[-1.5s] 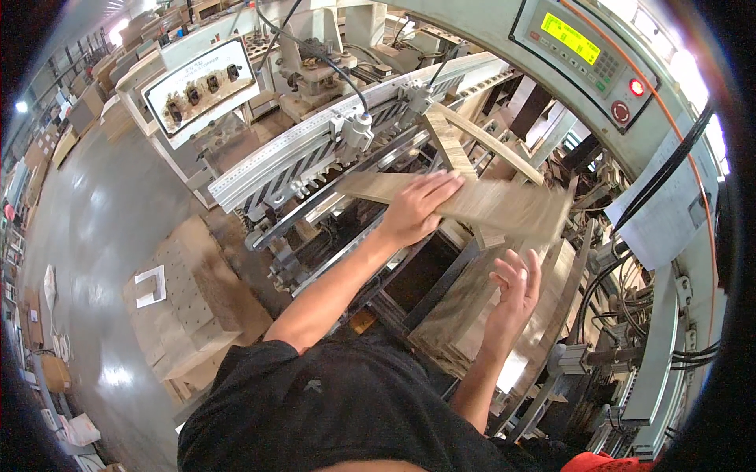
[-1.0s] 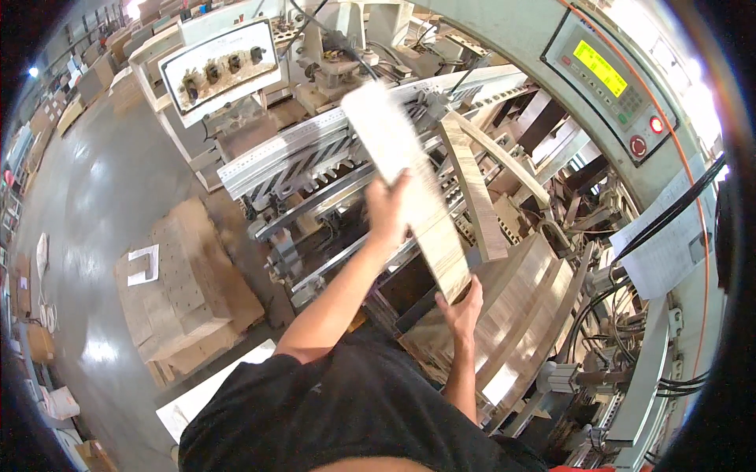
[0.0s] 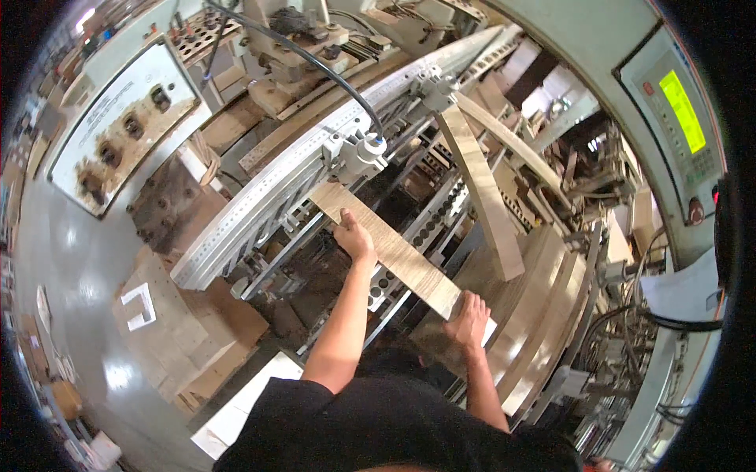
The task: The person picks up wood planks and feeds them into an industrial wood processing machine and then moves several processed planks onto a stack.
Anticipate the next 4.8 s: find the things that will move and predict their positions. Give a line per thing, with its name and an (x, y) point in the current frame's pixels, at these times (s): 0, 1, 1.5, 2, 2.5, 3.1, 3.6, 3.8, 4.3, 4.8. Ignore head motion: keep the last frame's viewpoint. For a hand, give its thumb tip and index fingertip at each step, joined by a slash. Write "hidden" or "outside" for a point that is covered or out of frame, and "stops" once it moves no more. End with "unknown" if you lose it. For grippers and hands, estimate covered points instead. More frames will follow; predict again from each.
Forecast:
light wood plank: (399, 255) (398, 258) (398, 262) (402, 262) (401, 256) (408, 257) (510, 296) (551, 319) stops
left hand: (345, 209)/(339, 214) (336, 206)/(327, 218) (333, 204)/(324, 216) (361, 275)/(344, 269) (351, 284)/(334, 274) (357, 280)/(343, 273) (349, 275)/(340, 272) (350, 278)/(341, 275) (345, 276)/(334, 273) (338, 281)/(329, 281)
right hand: (450, 322)/(465, 296) (447, 320)/(461, 291) (441, 317)/(456, 292) (445, 312)/(457, 291) (445, 308)/(459, 285) (445, 328)/(465, 291) (483, 389)/(519, 369) (512, 381)/(542, 382) (509, 364)/(538, 370) (509, 367)/(543, 370)

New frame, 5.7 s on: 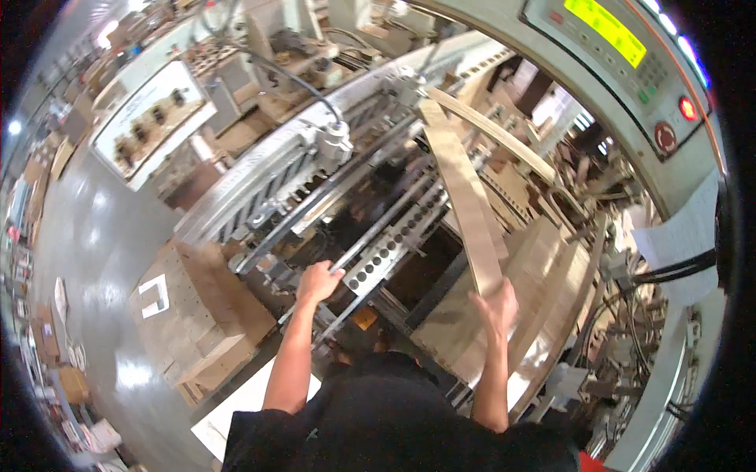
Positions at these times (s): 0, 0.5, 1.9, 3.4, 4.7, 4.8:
light wood plank: (468, 201) (378, 278) (366, 227) (390, 245) (387, 256) (398, 263)
left hand: (341, 271)/(331, 269) (325, 216)/(331, 216) (342, 196)/(337, 210) (361, 246)/(344, 241) (384, 270)/(374, 233) (411, 262)/(425, 233)
right hand: (473, 297)/(504, 278) (441, 353)/(466, 320) (461, 316)/(471, 291) (447, 309)/(459, 285) (476, 313)/(478, 305) (502, 319)/(506, 306)

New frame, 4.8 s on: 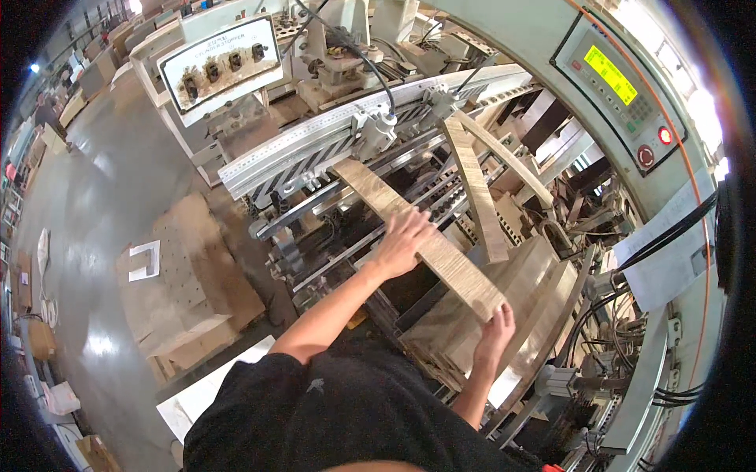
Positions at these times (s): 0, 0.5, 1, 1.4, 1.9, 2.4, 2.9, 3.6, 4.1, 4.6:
light wood plank: (421, 236) (525, 152) (390, 234) (397, 227) (385, 213) (387, 216) (394, 216) (411, 230) (405, 231) (402, 231)
left hand: (418, 251)/(434, 225) (524, 203)/(520, 170) (361, 203)/(359, 203) (363, 195)/(358, 207) (361, 191)/(358, 202) (366, 193)/(363, 205) (359, 188)/(356, 201) (379, 233)/(360, 225) (349, 257)/(334, 246) (352, 255)/(339, 249)
right hand: (498, 307)/(500, 298) (437, 288)/(485, 255) (436, 313)/(459, 287) (432, 299)/(457, 273) (433, 300)/(456, 275) (433, 301)/(459, 277) (431, 297)/(455, 272) (426, 292)/(448, 268) stops

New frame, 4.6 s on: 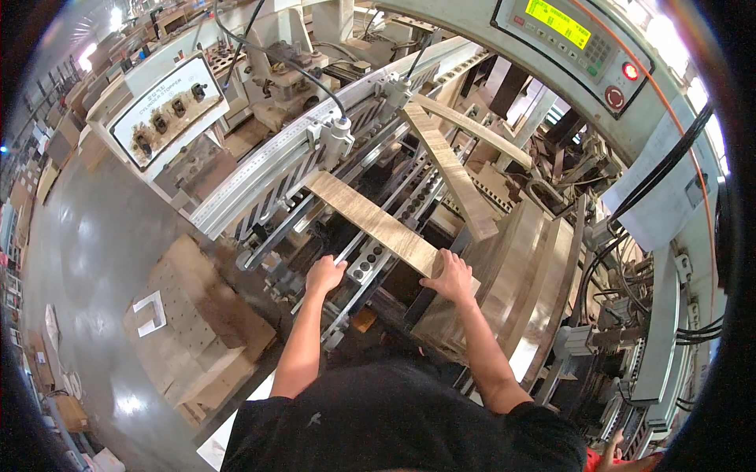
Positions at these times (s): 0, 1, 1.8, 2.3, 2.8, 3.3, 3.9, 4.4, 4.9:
light wood plank: (386, 231) (515, 244) (550, 285) (546, 291) stops
light wood plank: (451, 169) (451, 169) (451, 169) (449, 163) (450, 176) (394, 252) (385, 233) stops
left hand: (345, 264)/(331, 260) (339, 261)/(330, 263) (339, 263)/(328, 264) (350, 260)/(333, 267) (355, 260)/(337, 270) (322, 230)/(336, 242) (338, 200)/(339, 214) (334, 197)/(329, 209) (337, 197)/(333, 209)
right hand: (426, 283)/(444, 251) (497, 336)/(528, 319) (514, 333)/(544, 337) (464, 225)/(495, 208) (477, 256)/(498, 243) (452, 334)/(470, 304) (448, 296)/(463, 269) (451, 290)/(459, 267) (453, 297)/(463, 270)

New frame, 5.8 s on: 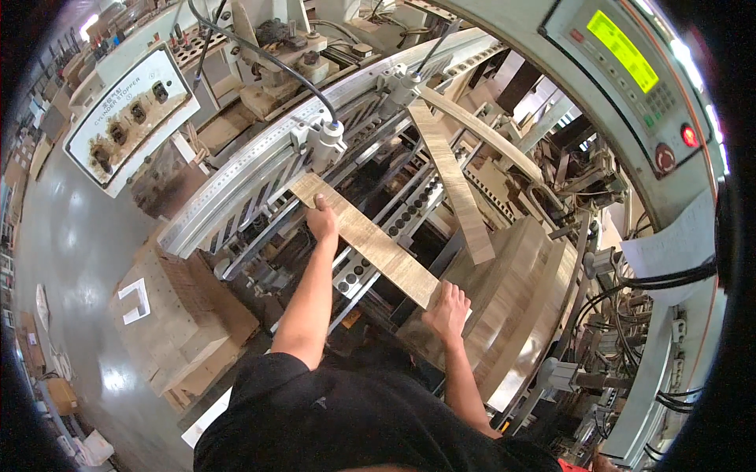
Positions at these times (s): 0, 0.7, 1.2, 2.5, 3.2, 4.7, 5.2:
light wood plank: (373, 243) (376, 241) (385, 241) (385, 213) (376, 241) stops
left hand: (319, 194)/(311, 208) (336, 267)/(319, 264) (342, 270)/(325, 261) (367, 214)/(383, 207) (327, 199)/(334, 205) (331, 198)/(333, 208) (332, 198)/(322, 209)
right hand: (432, 311)/(444, 285) (427, 307)/(446, 280) (455, 313)/(475, 303) (438, 313)/(477, 279) (425, 310)/(444, 276) (428, 313)/(448, 280) (424, 306)/(441, 276)

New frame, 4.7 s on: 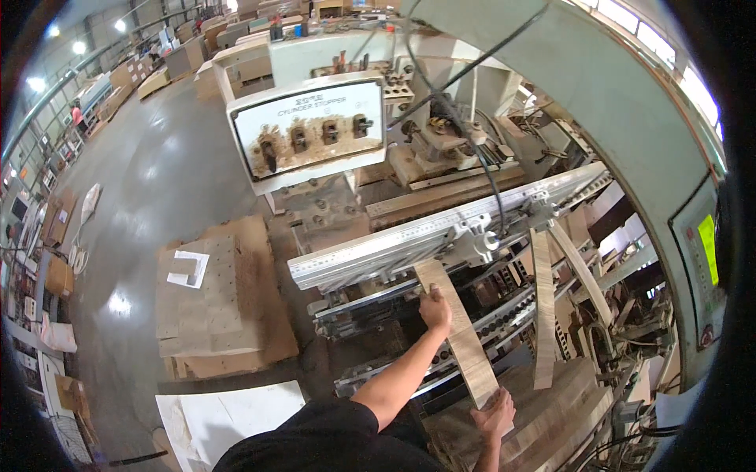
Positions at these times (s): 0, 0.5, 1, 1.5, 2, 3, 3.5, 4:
light wood plank: (458, 333) (456, 333) (455, 329) (460, 335) (462, 342) (561, 444) stops
left hand: (433, 284)/(428, 292) (432, 283)/(415, 286) (398, 355)/(385, 340) (404, 352)/(393, 338) (408, 354)/(396, 342) (395, 347)/(383, 341) (396, 350)/(384, 346) (401, 355)/(387, 349)
right hand: (471, 414)/(501, 391) (472, 406)/(497, 386) (471, 403)/(497, 383) (472, 402)/(501, 379) (469, 412)/(498, 382) outside (536, 436)/(562, 440) (518, 366)/(541, 360)

